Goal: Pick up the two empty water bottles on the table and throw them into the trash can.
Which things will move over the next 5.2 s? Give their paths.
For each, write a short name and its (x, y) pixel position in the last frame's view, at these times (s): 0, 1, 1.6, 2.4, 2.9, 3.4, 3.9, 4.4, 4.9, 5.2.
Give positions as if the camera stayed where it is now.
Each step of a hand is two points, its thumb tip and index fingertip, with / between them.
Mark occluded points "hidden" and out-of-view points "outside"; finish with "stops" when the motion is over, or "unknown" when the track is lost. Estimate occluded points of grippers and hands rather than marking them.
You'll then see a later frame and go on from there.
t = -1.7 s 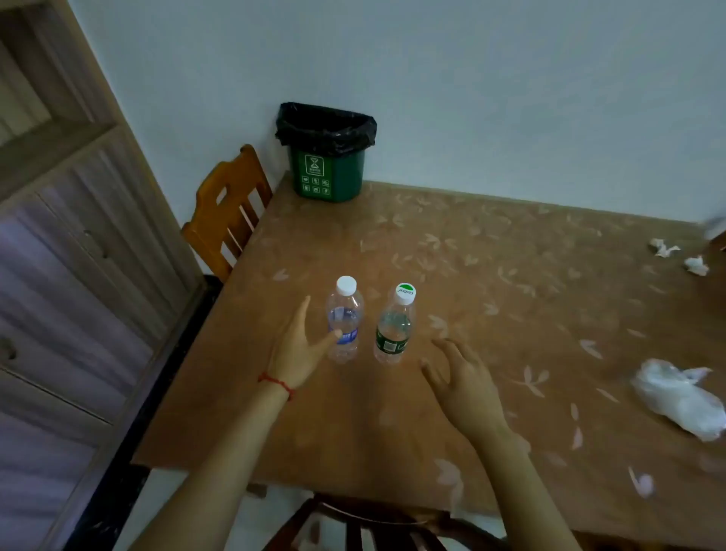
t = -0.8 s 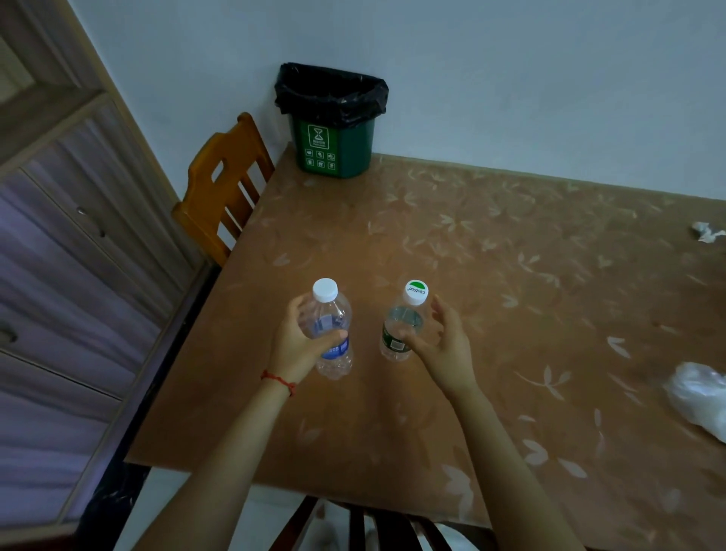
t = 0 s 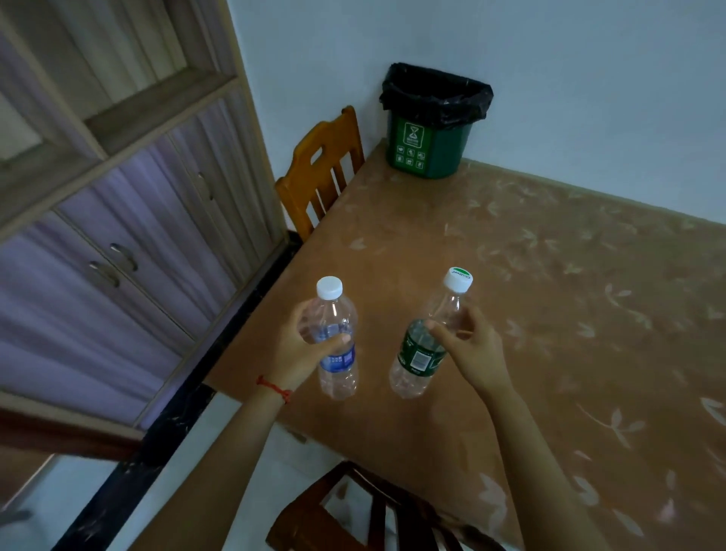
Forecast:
clear water bottle with blue label: (335, 339) outside outside outside (17, 291) (127, 242) (189, 178) (219, 102) (267, 61) (304, 46)
clear water bottle with green label: (429, 336) (68, 467) outside (27, 344) (86, 299) (158, 247) (222, 181) (249, 112) (289, 65) (322, 45)
left hand: (345, 339)/(327, 302) outside outside outside (19, 280)/(38, 265) (134, 234)/(140, 218) (193, 167)/(200, 161) (220, 90)/(233, 86) (266, 44)/(282, 43) (304, 24)/(319, 27)
right hand: (426, 323)/(440, 312) (27, 472)/(58, 413) outside (1, 332)/(28, 311) (76, 285)/(98, 274) (147, 229)/(175, 232) (216, 165)/(234, 164) (244, 94)/(260, 101) (291, 48)/(300, 45) (326, 28)/(335, 23)

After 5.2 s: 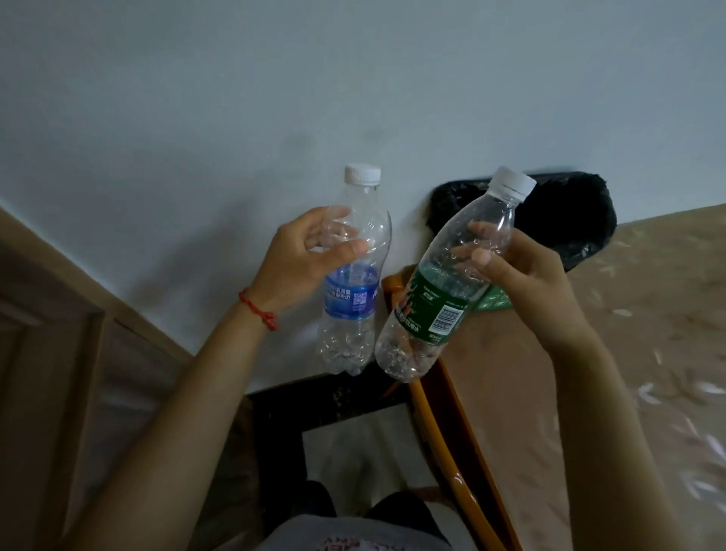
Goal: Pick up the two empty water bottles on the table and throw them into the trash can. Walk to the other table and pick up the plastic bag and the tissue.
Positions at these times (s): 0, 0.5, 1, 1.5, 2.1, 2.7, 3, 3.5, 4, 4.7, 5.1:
clear water bottle with blue label: (354, 273) (408, 232) (444, 246) (443, 240) (454, 237) (529, 184) (555, 166) (533, 227) (533, 232) (533, 232) hidden
clear water bottle with green label: (448, 282) (484, 228) (515, 247) (619, 167) (542, 211) (546, 221) hidden hidden hidden hidden hidden
left hand: (364, 245)/(356, 214) (419, 174)/(423, 159) (462, 181)/(473, 176) (464, 172)/(473, 168) (477, 165)/(485, 161) (570, 106)/(550, 109) (607, 102)/(575, 92) (576, 154)/(554, 125) (551, 293)/(565, 259) (584, 442)/(608, 414) outside
right hand: (469, 254)/(467, 227) (511, 186)/(514, 178) (551, 225)/(552, 210) (667, 123)/(649, 151) (550, 186)/(577, 190) (545, 276)/(578, 273) (547, 292)/(578, 290) (535, 298)/(564, 295) (542, 326)/(575, 327) (612, 549)/outside outside

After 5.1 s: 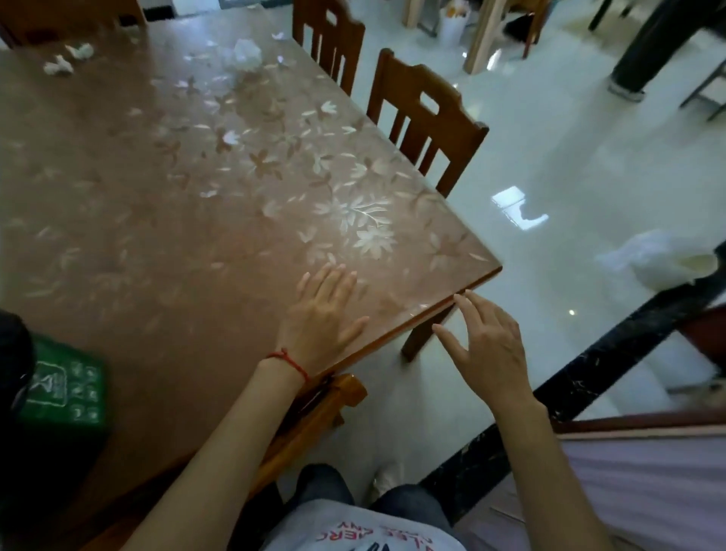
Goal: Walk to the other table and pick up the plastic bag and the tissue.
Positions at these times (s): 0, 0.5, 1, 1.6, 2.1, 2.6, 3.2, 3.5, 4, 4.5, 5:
left hand: (366, 315)/(349, 280) (524, 335)/(510, 298) (582, 321)/(570, 294) (662, 265)/(646, 246) (710, 214)/(687, 201) outside/(694, 136) (689, 101)/(663, 99) (667, 80)/(633, 91) (621, 70)/(584, 92) (544, 39)/(514, 58) (486, 8)/(463, 30)
right hand: (438, 324)/(459, 303) (600, 391)/(625, 381) (671, 392)/(693, 399) outside outside outside outside (716, 65)/(701, 77) (650, 62)/(636, 62) (573, 32)/(566, 35) (515, 1)/(511, 5)

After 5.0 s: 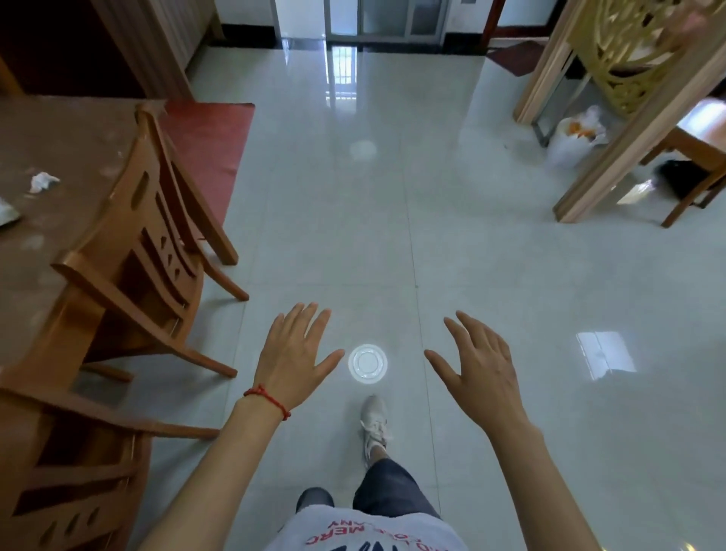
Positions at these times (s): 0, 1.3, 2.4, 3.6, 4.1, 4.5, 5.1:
knotted translucent plastic bag: (7, 212) (7, 212) (7, 212) (7, 212) outside outside outside
left hand: (344, 336)/(319, 327) (290, 115)/(275, 124) (178, 118)/(168, 156) outside unknown
right hand: (429, 349)/(448, 327) (332, 86)/(343, 89) (200, 93)/(189, 99) (18, 116)/(21, 124) unknown

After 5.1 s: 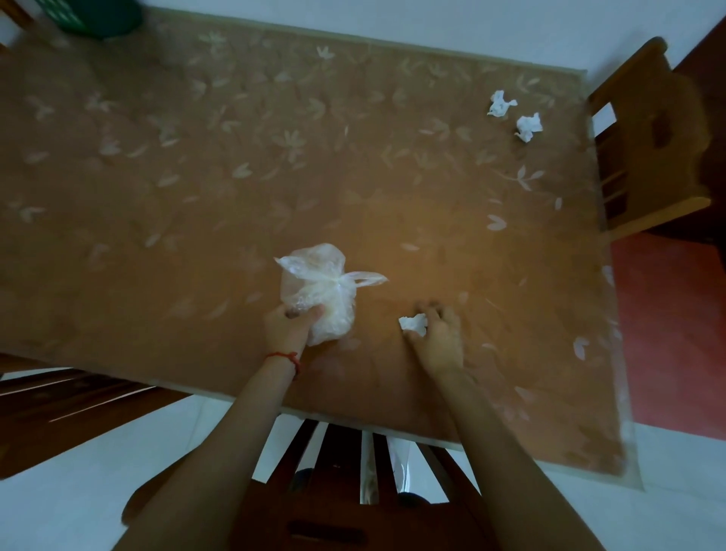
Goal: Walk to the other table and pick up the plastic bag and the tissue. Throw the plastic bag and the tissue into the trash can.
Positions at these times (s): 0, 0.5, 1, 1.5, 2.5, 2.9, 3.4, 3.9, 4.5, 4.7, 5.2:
knotted translucent plastic bag: (320, 292) (312, 300) (262, 309) (107, 399) outside outside outside outside outside outside outside
crumpled white tissue: (414, 325) (415, 322) (382, 325) (282, 347) outside outside outside outside outside outside outside
left hand: (324, 307)/(310, 318) (315, 312)/(299, 325) (267, 323)/(250, 339) (111, 428)/(117, 447) outside outside outside outside outside outside outside
right hand: (405, 328)/(416, 308) (406, 325)/(406, 324) (371, 327)/(370, 329) (264, 355)/(267, 351) outside outside outside outside outside outside outside

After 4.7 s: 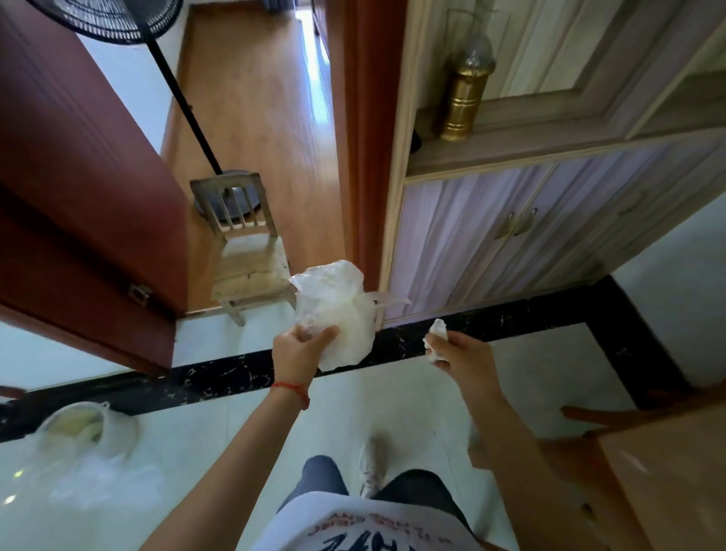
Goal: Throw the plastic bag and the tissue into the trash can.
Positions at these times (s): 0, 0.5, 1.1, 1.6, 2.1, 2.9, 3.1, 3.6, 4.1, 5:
knotted translucent plastic bag: (336, 315) (430, 254) (529, 252) (632, 230) (721, 196) outside outside outside outside outside
crumpled white tissue: (437, 339) (497, 301) (571, 348) (681, 322) outside outside outside outside outside outside
left hand: (337, 327)/(321, 340) (424, 263)/(407, 264) (522, 256)/(516, 254) (623, 235)/(618, 231) (711, 204)/(705, 198) outside outside outside outside outside
right hand: (425, 336)/(426, 336) (488, 296)/(483, 300) (565, 338)/(558, 341) (678, 313)/(667, 314) outside outside outside outside outside outside

